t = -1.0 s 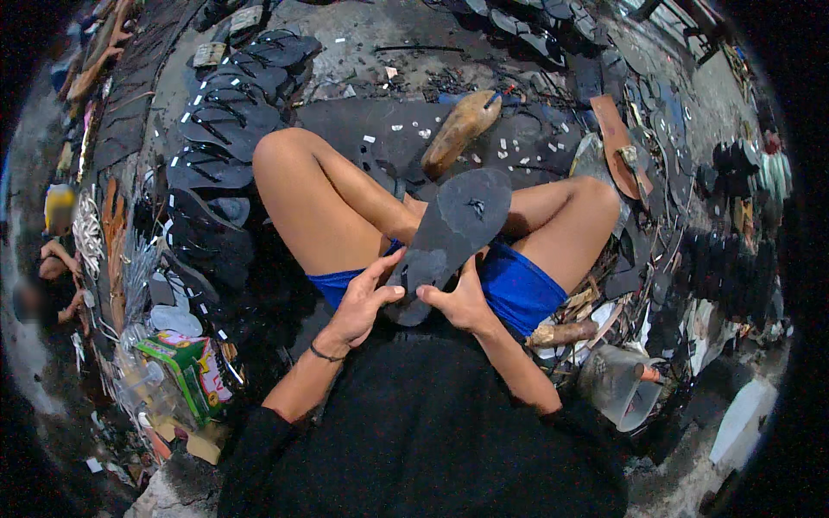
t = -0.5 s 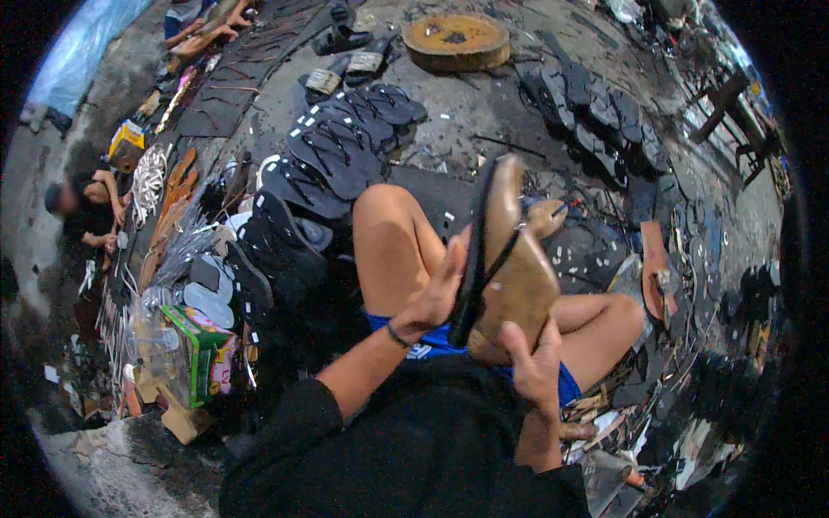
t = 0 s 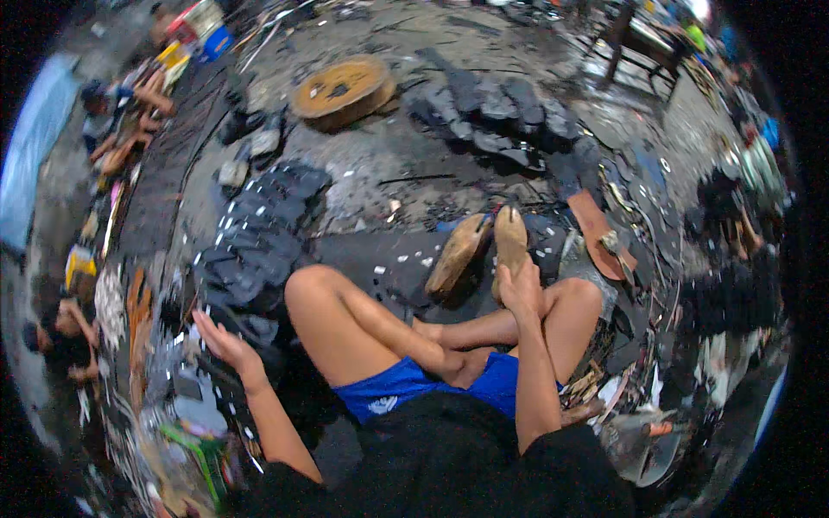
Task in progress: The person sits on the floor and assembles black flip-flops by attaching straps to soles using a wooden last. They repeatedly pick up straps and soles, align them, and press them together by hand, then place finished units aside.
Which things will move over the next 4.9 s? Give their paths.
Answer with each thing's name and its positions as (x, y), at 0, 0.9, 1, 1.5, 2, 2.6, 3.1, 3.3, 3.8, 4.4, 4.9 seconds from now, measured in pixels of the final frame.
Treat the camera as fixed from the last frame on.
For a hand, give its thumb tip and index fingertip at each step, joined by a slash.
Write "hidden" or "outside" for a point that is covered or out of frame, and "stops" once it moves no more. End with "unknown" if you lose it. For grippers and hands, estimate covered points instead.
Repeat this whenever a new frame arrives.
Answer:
wooden shoe last: (510, 246) (501, 266) stops
pile of black flip-flops: (477, 110) (469, 113) (468, 115) (462, 156) (431, 182) stops
small stack of black flip-flops: (557, 126) (557, 126) (557, 126) (557, 126) (557, 124) (489, 157) stops
pair of black flip-flops: hidden (572, 167) (572, 167) (572, 167) (572, 167) (572, 167) (566, 152) (545, 127) (522, 197) stops
black flip-flop: hidden hidden hidden hidden hidden hidden hidden hidden (579, 163) (432, 312) (422, 437)
left hand: (216, 320)/(200, 309) (451, 142)/(420, 150) (453, 137)/(419, 139) (448, 188)/(423, 179) (398, 279)/(373, 255) (418, 297)/(396, 267) (427, 309)/(414, 278) (429, 310)/(419, 279) (427, 309)/(422, 284) (421, 311)/(417, 282) (418, 454)/(425, 425)
right hand: (502, 272)/(523, 255) (507, 137)/(490, 101) (506, 133)/(489, 104) (501, 172)/(484, 150) (556, 147)/(553, 123) (524, 195)/(520, 161) (561, 179)/(578, 159) (544, 153)/(559, 136) (583, 191)/(583, 188) (467, 352)/(460, 320) (449, 447)/(442, 425)

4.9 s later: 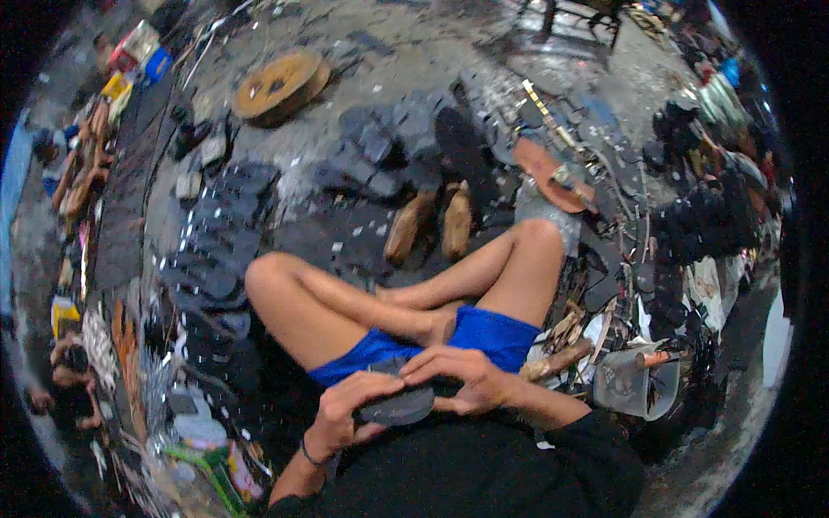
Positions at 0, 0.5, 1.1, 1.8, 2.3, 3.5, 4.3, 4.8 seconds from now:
wooden shoe last: (408, 227) (412, 214) (424, 328) (362, 313) (362, 270) (368, 327) (473, 350) (496, 353)
black flip-flop: (395, 395) (351, 335) (337, 289) (326, 315) (351, 272) (355, 309) (429, 332) (455, 311)
left hand: (396, 414)/(395, 382) (335, 329)/(331, 315) (329, 282)/(348, 275) (324, 316)/(353, 297) (358, 276)/(356, 260) (375, 436)/(347, 312) (409, 371)/(417, 389) (401, 372)/(421, 346)
right hand: (427, 402)/(412, 379) (377, 237)/(414, 210) (465, 346)/(438, 330) (377, 354)/(381, 312) (388, 356)/(401, 285) (407, 375)/(390, 344) (506, 366)/(458, 335) (498, 377)/(442, 319)

